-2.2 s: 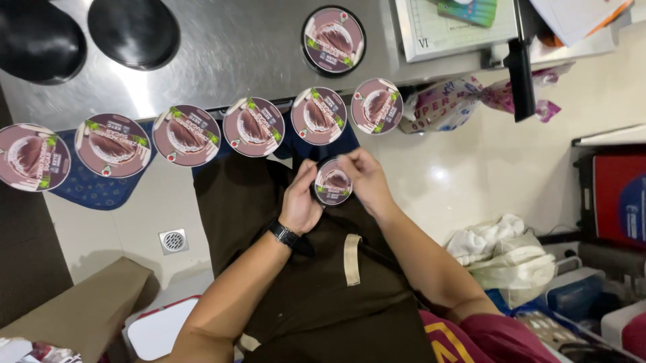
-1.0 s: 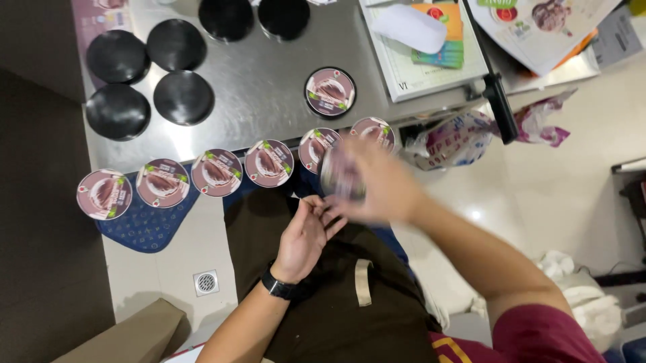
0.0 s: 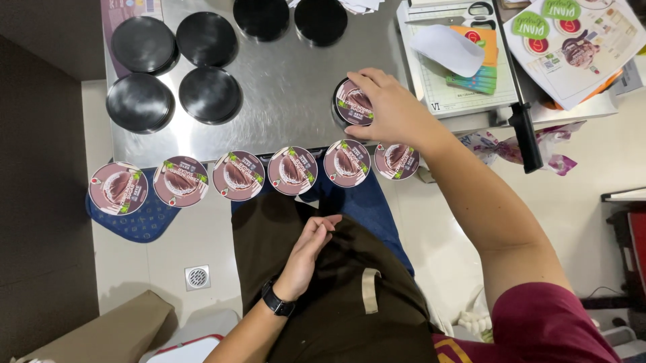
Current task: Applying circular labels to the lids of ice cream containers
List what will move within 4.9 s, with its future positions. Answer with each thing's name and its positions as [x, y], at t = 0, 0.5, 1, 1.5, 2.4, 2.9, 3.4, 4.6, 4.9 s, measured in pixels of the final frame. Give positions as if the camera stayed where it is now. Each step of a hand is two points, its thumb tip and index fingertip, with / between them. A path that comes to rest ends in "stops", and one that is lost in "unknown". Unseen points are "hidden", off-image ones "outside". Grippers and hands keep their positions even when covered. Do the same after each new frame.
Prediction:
black lid with chocolate label: [357, 102] [355, 90] [361, 85] stops
round black lid: [210, 95] [210, 95] [207, 95] [308, 209] [365, 206] [370, 205] stops
round chocolate ice cream label: [397, 158] [397, 158] [397, 158] [397, 158] [397, 154] [413, 150] [376, 214] [371, 209] [371, 207]
left hand: [323, 225]/[331, 231] [318, 226]/[326, 230] [315, 230]/[317, 234] [296, 232]/[280, 204] [364, 207]/[349, 187] [361, 204]/[356, 203] [352, 217]/[354, 220] [354, 203]/[349, 207] [354, 199]/[350, 206]
right hand: [349, 135]/[349, 75] [345, 121]/[347, 68] [197, 132]/[218, 78] [313, 242]/[320, 206] [409, 136]/[412, 135] [438, 131]/[436, 133] [400, 207]/[403, 200] [393, 206]/[394, 206] [393, 205]/[394, 204]

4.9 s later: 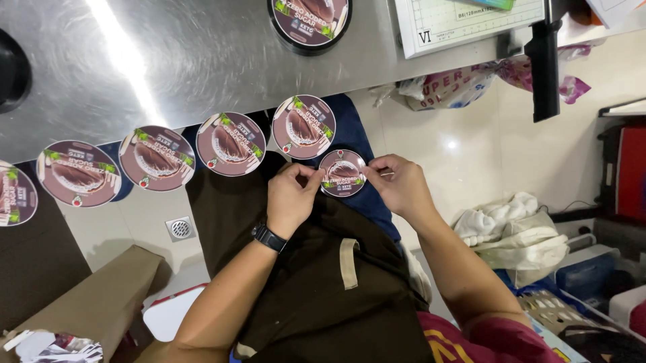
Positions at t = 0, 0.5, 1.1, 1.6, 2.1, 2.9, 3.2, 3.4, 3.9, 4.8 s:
round black lid: [343, 170] [343, 170] [343, 170] [342, 173] [326, 185] [332, 187] [331, 191] [333, 197] [333, 201] [324, 219]
round chocolate ice cream label: [342, 173] [341, 172] [341, 172] [341, 174] [325, 185] [332, 186] [331, 191] [333, 196] [333, 200] [324, 220]
left hand: [320, 170]/[316, 176] [320, 170]/[315, 176] [320, 171]/[314, 177] [319, 172]/[300, 174] [297, 171]/[301, 175] [301, 178]/[304, 186] [300, 183]/[303, 193] [303, 189]/[303, 200] [306, 193]/[306, 205] [289, 196]/[294, 208]
right hand: [368, 171]/[370, 170] [366, 170]/[369, 169] [363, 171]/[368, 170] [361, 177]/[363, 148] [322, 224]/[341, 158] [327, 203]/[349, 176] [308, 209]/[345, 177] [342, 174]/[352, 187] [342, 179]/[341, 184] [337, 256]/[321, 204]

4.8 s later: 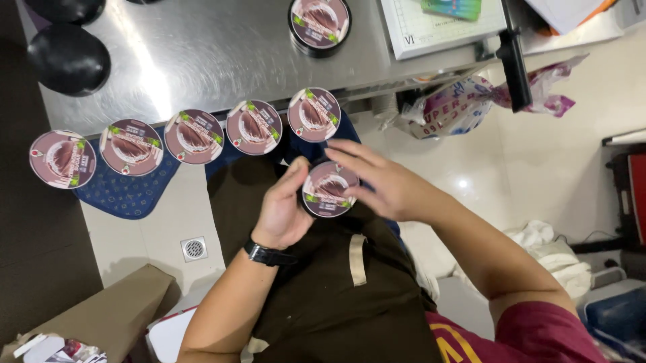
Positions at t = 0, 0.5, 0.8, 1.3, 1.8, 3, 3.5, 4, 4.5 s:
round black lid: [330, 188] [317, 14] stops
round chocolate ice cream label: [330, 189] [318, 13] stops
round black lid: [69, 59] [69, 59] [69, 59] [69, 59] [69, 51] [340, 182] [341, 174] stops
left hand: [300, 166]/[304, 177] [246, 137]/[259, 138] [206, 184]/[209, 167] [78, 95]/[30, 82] [99, 61]/[56, 55] [336, 203]/[321, 195] [325, 176]/[322, 182] [347, 181]/[341, 186] [345, 177]/[339, 183]
right hand: [340, 202]/[326, 152] [312, 55]/outside [309, 50]/outside [292, 40]/outside [324, 95]/[325, 88] [337, 127]/[338, 132] [333, 122]/[339, 130] [334, 119]/[339, 127] [333, 118]/[341, 126]

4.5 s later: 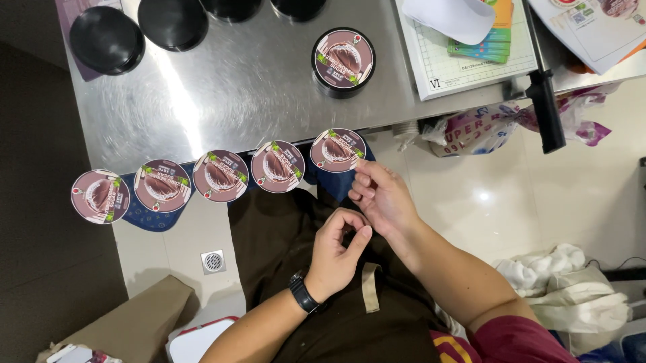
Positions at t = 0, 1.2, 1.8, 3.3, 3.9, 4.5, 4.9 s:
round chocolate ice cream label: [338, 150] [383, 170] [369, 200] [372, 213] [371, 208] [373, 215] [374, 215]
left hand: [367, 225]/[361, 231] [361, 202]/[358, 194] [340, 206]/[336, 207] [350, 210]/[346, 214] stops
right hand: [356, 163]/[363, 171] [370, 205]/[367, 200] [409, 197]/[400, 193] [387, 206]/[391, 207] [392, 203]/[395, 205] [396, 212]/[399, 213] [393, 212]/[398, 214]

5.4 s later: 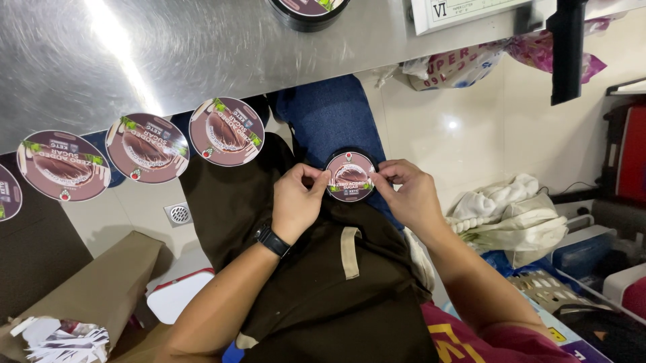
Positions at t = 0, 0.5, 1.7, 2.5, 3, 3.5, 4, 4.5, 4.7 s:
round black lid: [350, 172] [350, 172] [352, 173] [327, 177] [330, 178] [326, 178] [323, 182] [315, 189] [320, 198]
round chocolate ice cream label: [350, 176] [351, 176] [351, 176] [326, 177] [331, 179] [326, 179] [323, 184] [315, 191] [320, 199]
left hand: [326, 172]/[322, 177] [327, 172]/[322, 177] [331, 171]/[322, 177] [300, 161]/[303, 161] [303, 161]/[307, 162] [296, 167]/[302, 174] [292, 171]/[299, 180] [287, 176]/[291, 186] [290, 176]/[297, 187]
right hand: [371, 176]/[377, 179] [372, 176]/[377, 178] [372, 176]/[380, 180] [328, 183]/[343, 155] [320, 204]/[347, 151] [319, 156]/[328, 153] [326, 163]/[322, 158] [297, 215]/[322, 164] [323, 224]/[321, 166]

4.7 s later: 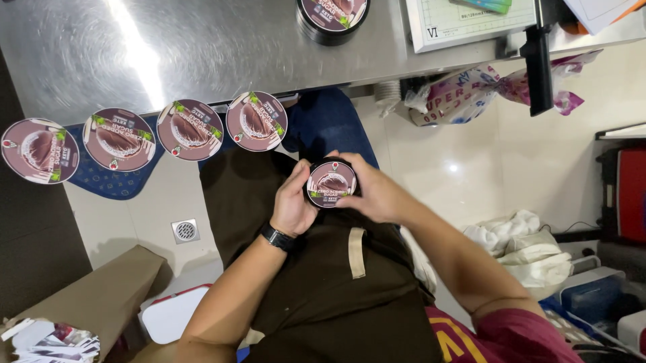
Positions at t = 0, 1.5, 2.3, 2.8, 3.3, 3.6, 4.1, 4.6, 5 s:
round black lid: [332, 184] outside outside outside stops
round chocolate ice cream label: [332, 184] outside outside outside stops
round black lid: hidden outside outside outside outside [330, 98] [355, 163] [368, 166] [364, 162]
round chocolate ice cream label: [256, 121] [256, 121] [256, 121] [256, 121] [256, 121] [252, 120] [252, 118] [360, 152] [361, 168]
left hand: [309, 157]/[314, 168] [284, 189]/[294, 188] [292, 187]/[295, 188] [282, 186]/[289, 190] [272, 145]/[277, 147] [269, 143]/[272, 152] [262, 139]/[265, 149] [346, 172]/[337, 171] [345, 178]/[332, 179]
right hand: [334, 205]/[334, 153] [304, 40]/outside outside [225, 31]/[248, 1] [224, 48]/[237, 13] [313, 139]/[337, 113] [344, 187]/[354, 170] [367, 176]/[378, 145] [384, 161]/[385, 159]

